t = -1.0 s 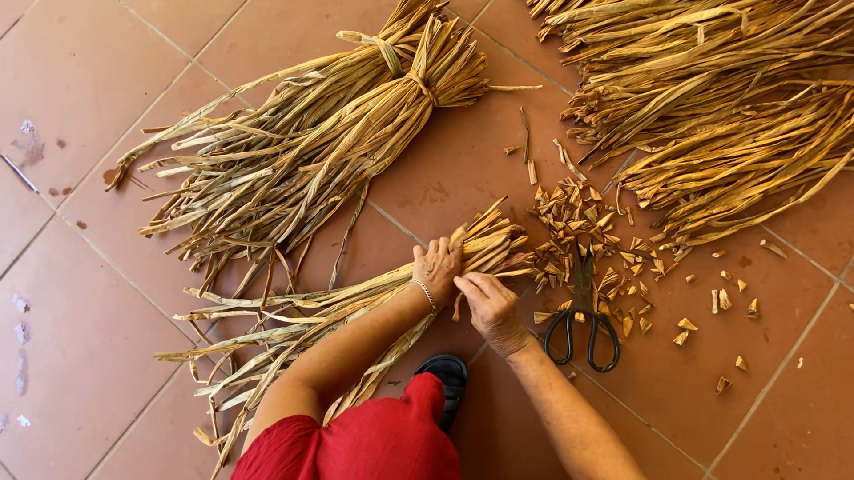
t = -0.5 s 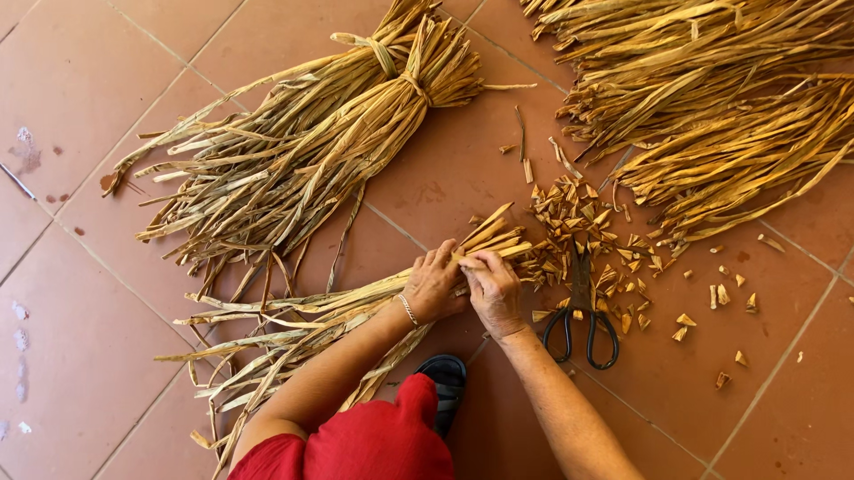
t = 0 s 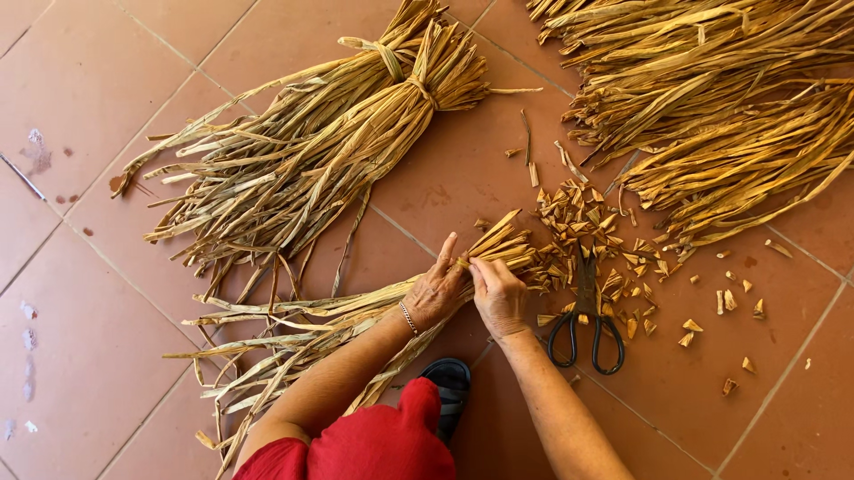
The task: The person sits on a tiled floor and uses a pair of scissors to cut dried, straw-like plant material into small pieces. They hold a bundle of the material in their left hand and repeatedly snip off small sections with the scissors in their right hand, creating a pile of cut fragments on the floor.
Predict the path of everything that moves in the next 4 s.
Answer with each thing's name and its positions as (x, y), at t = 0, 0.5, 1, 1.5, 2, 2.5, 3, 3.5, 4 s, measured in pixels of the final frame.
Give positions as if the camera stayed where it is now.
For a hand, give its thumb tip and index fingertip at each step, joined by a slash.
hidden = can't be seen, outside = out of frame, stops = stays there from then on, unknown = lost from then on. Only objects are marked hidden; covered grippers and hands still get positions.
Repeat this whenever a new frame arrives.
tied bundle of dried stalks: (384, 309) (383, 310) (383, 306) (383, 299) (349, 279) (308, 110) (314, 119) (326, 150) (352, 238)
tied bundle of dried stalks: (339, 160) (339, 160) (339, 160) (339, 160) (339, 160) (339, 160) (339, 160) (347, 174) (384, 272)
black scissors: (586, 307) (586, 307) (586, 307) (586, 307) (586, 307) (583, 287) (584, 287) (596, 286) (593, 262)
left hand: (465, 288)/(465, 254) (453, 275)/(450, 268) (437, 249)/(430, 251) (426, 339)/(414, 255) (372, 279)/(377, 244) (343, 126)/(324, 65) (362, 159)/(312, 72) (369, 148)/(344, 116) (411, 252)/(367, 225)
right hand: (471, 268)/(474, 258) (474, 271)/(477, 257) (483, 275)/(489, 269) (565, 286)/(581, 284) (579, 332)/(595, 314) (590, 329)/(600, 315) (586, 337)/(599, 322) (585, 329)/(602, 312) (555, 268)/(556, 255)

